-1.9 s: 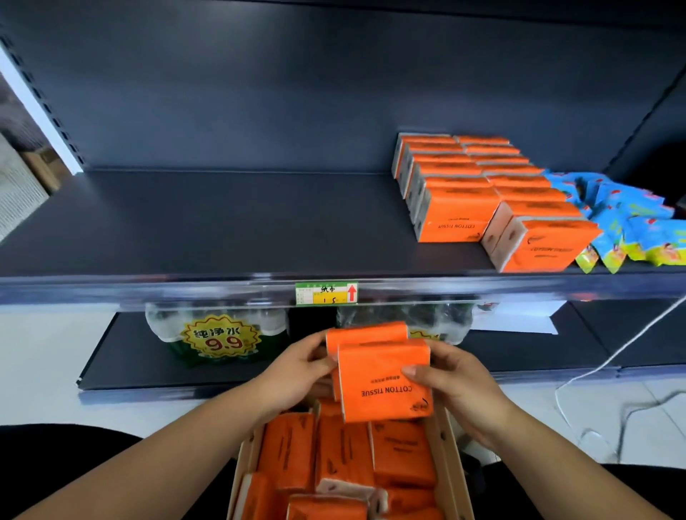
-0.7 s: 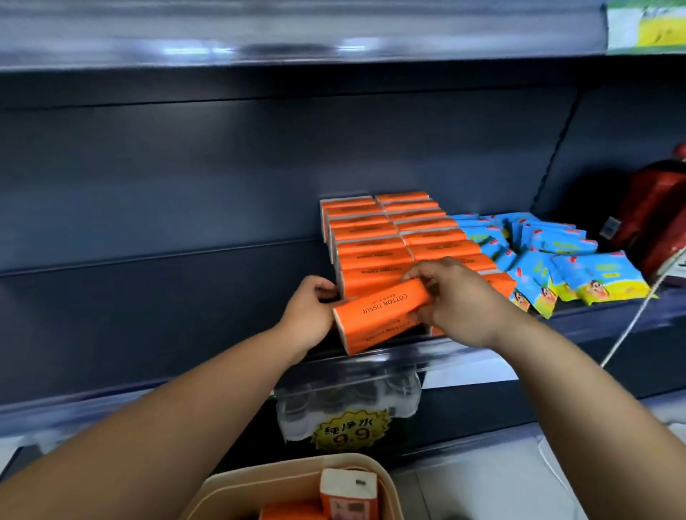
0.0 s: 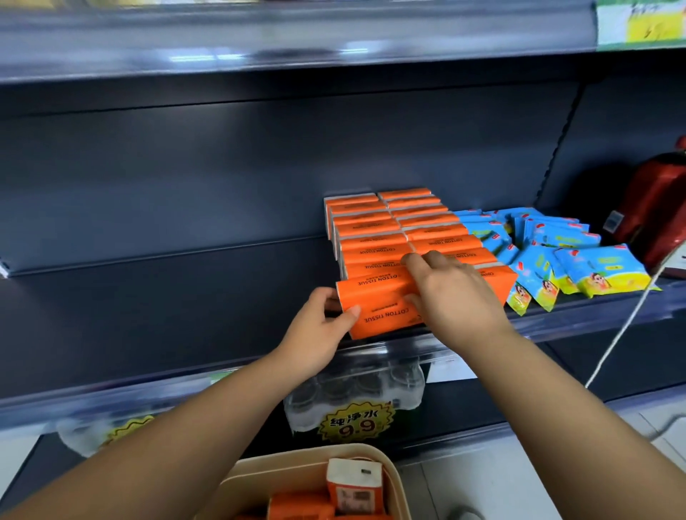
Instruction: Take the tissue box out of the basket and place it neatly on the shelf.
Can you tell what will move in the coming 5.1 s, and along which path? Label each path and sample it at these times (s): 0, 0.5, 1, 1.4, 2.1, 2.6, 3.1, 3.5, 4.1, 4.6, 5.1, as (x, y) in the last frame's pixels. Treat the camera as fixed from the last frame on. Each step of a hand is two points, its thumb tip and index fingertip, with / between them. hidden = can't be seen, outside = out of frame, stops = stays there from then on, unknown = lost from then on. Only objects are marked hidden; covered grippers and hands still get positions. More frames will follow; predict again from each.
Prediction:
orange tissue pack: (383, 303) (393, 307) (408, 296) stops
orange tissue pack: outside outside outside outside outside outside outside outside outside outside (251, 517)
orange tissue pack: (355, 486) (355, 486) (355, 486) (355, 486) (355, 486) (355, 486) (351, 500) outside outside (345, 516) (342, 512)
left hand: (358, 304)/(349, 291) (365, 306)/(363, 281) (319, 319)/(312, 288) (230, 387)/(224, 338) outside/(254, 470) outside outside/(295, 516) outside/(286, 495) outside/(280, 517) outside/(270, 493) (254, 500)/(257, 475)
right hand: (413, 293)/(409, 264) (428, 300)/(418, 275) (333, 326)/(335, 282) (294, 382)/(296, 329) (293, 493)/(289, 446) outside/(344, 464) (357, 519)/(354, 483) outside outside/(379, 491) outside/(354, 497) outside/(330, 484)

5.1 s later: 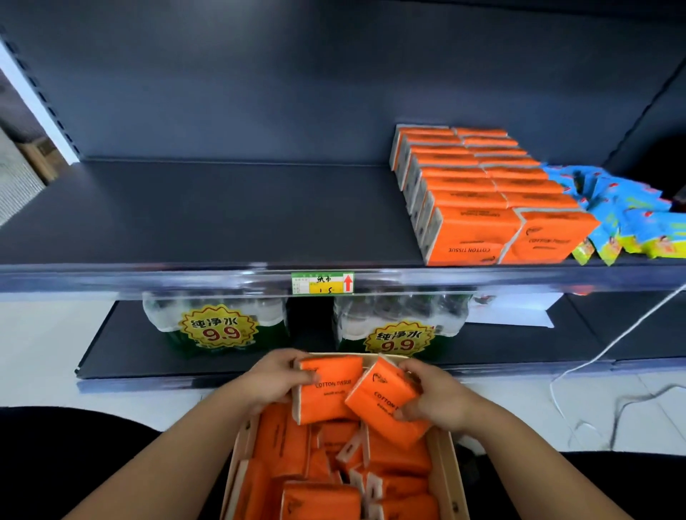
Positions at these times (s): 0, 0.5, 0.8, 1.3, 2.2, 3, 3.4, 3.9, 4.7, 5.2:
orange tissue pack: (327, 388) (339, 335) (353, 251) (342, 161) (368, 146) (372, 129) stops
orange tissue pack: (389, 402) (394, 373) (387, 294) (378, 216) (373, 201) (362, 156) (363, 162) (375, 154) stops
left hand: (321, 380)/(320, 363) (328, 322)/(331, 300) (334, 250)/(338, 227) (328, 158)/(317, 130) (345, 140)/(349, 123) (349, 168)/(349, 145) (349, 170)/(339, 155) (361, 165)/(349, 151) (334, 172)/(330, 126) (326, 247)/(328, 188)
right hand: (396, 418)/(387, 377) (410, 389)/(395, 349) (401, 311)/(385, 266) (388, 220)/(370, 176) (394, 193)/(372, 165) (376, 149)/(372, 125) (395, 155)/(379, 133) (376, 193)/(376, 154) (394, 178)/(392, 149) (410, 220)/(413, 172)

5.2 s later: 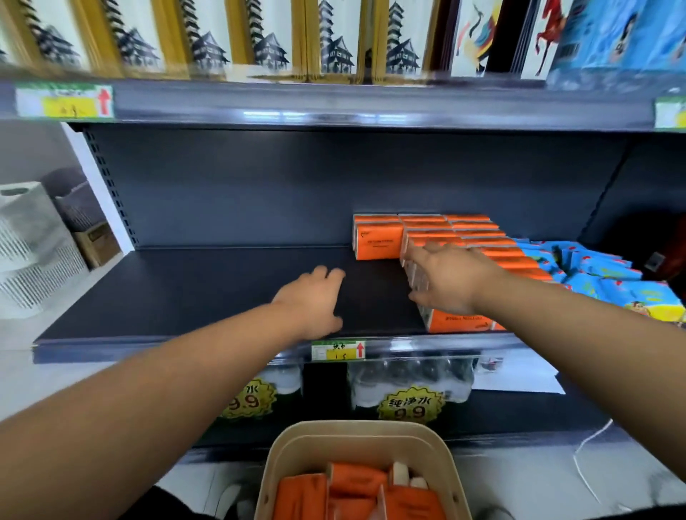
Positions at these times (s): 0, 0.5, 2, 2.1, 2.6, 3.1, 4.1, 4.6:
orange tissue pack: (301, 499) (301, 499) (301, 499) (315, 509) (318, 506) (317, 512) (349, 392) (345, 285)
orange tissue pack: (412, 504) (412, 504) (412, 504) (397, 510) (399, 514) (404, 519) (409, 444) (410, 349)
left hand: (341, 318)/(341, 270) (335, 404)/(331, 359) outside/(310, 468) outside/(311, 473) outside/(323, 467) (317, 515)/(326, 479) (331, 378)/(328, 362) (319, 284)/(319, 280)
right hand: (408, 295)/(408, 257) (409, 367)/(414, 334) outside/(402, 469) outside/(400, 471) outside/(403, 471) (416, 511)/(404, 479) (421, 451)/(410, 422) (424, 359)/(405, 327)

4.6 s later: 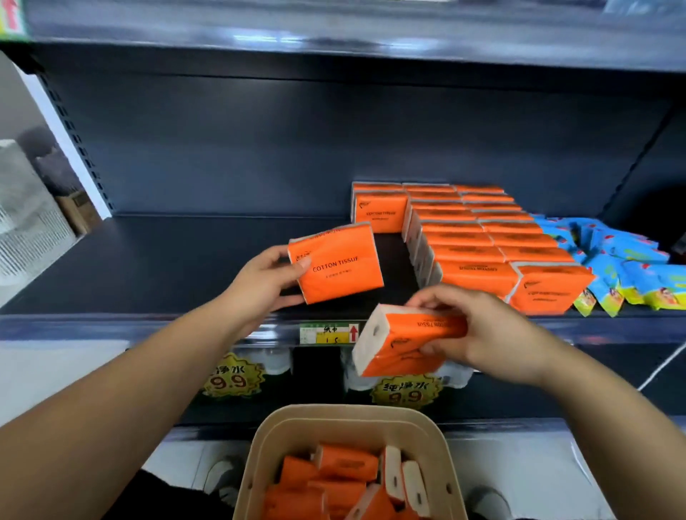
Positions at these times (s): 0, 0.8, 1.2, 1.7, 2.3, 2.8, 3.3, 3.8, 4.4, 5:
orange tissue pack: (337, 263) (380, 215) (381, 218) (378, 205) stops
orange tissue pack: (409, 341) (376, 288) (369, 286) (373, 232) (383, 236) (383, 236) (383, 225) stops
left hand: (308, 260)/(308, 256) (364, 211)/(356, 203) (365, 215)/(350, 216) (330, 231)/(343, 212) (361, 236)/(353, 219) (361, 226)/(350, 209) (343, 246)/(337, 216) (349, 338)/(343, 310) (334, 504)/(337, 466) outside/(333, 515)
right hand: (425, 350)/(405, 314) (396, 266)/(372, 248) (386, 264)/(366, 246) (383, 221)/(373, 198) (392, 215)/(380, 201) (383, 221)/(387, 195) (408, 256)/(420, 221) (408, 337)/(417, 297) (392, 505)/(388, 460) outside/(363, 507)

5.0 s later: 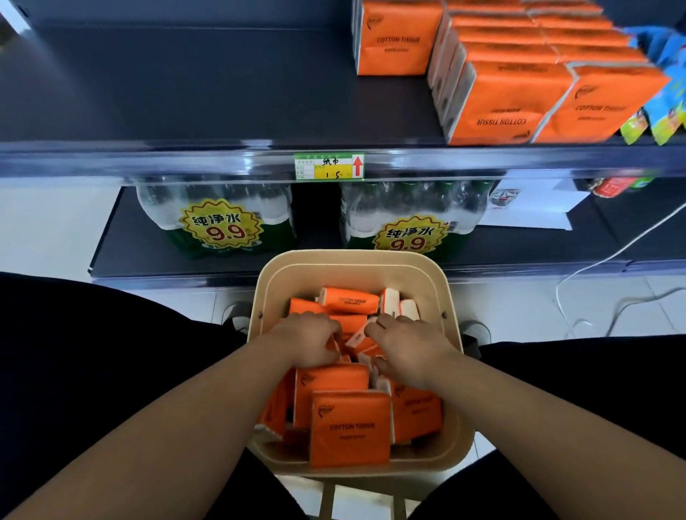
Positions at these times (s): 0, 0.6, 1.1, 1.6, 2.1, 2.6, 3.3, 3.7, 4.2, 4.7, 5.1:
orange tissue pack: (331, 382) (333, 382) (344, 356) (354, 194) outside (395, 17) (395, 15) (403, 20) stops
orange tissue pack: (350, 429) (346, 432) (351, 403) (371, 236) (412, 32) (409, 60) (403, 57) (405, 63) (406, 54) (405, 67) (405, 67)
left hand: (339, 354)/(338, 338) (329, 385)/(330, 368) (332, 359)/(340, 340) (350, 204)/(361, 187) (356, 7)/outside (363, 15)/(350, 26) (359, 51)/(383, 40) (379, 72)/(362, 52) (371, 68)/(351, 33) (336, 77)/(329, 20) (336, 244)/(335, 202)
right hand: (369, 356)/(366, 329) (371, 420)/(355, 364) (373, 390)/(352, 329) (393, 239)/(381, 167) (437, 41)/outside (427, 50)/outside (426, 43)/(428, 19) (433, 41)/(436, 11) (426, 21)/outside (410, 83)/outside (390, 229)/(391, 186)

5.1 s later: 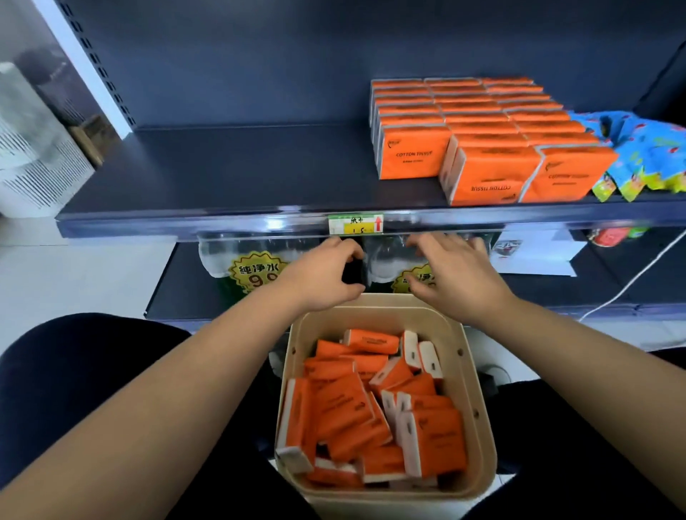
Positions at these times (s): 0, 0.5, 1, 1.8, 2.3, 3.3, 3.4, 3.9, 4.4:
orange tissue pack: (424, 403) (424, 403) (424, 403) (411, 400) (413, 396) (397, 360) (394, 361) (396, 352) (396, 316)
orange tissue pack: (432, 441) (432, 441) (432, 441) (431, 438) (429, 432) (400, 393) (400, 395) (407, 388) (401, 350)
left hand: (364, 284)/(363, 252) (367, 349)/(361, 316) (349, 384)/(358, 360) (358, 389)/(364, 365) (376, 388)/(373, 360) (386, 386)/(386, 370) (382, 382)/(385, 376) (383, 366)/(378, 370) (374, 325)/(377, 324)
right hand: (407, 271)/(407, 238) (403, 368)/(401, 327) (427, 415)/(403, 383) (435, 443)/(404, 388) (427, 433)/(397, 386) (402, 408)/(401, 365) (402, 409)/(402, 375) (406, 401)/(408, 369) (406, 365)/(419, 339)

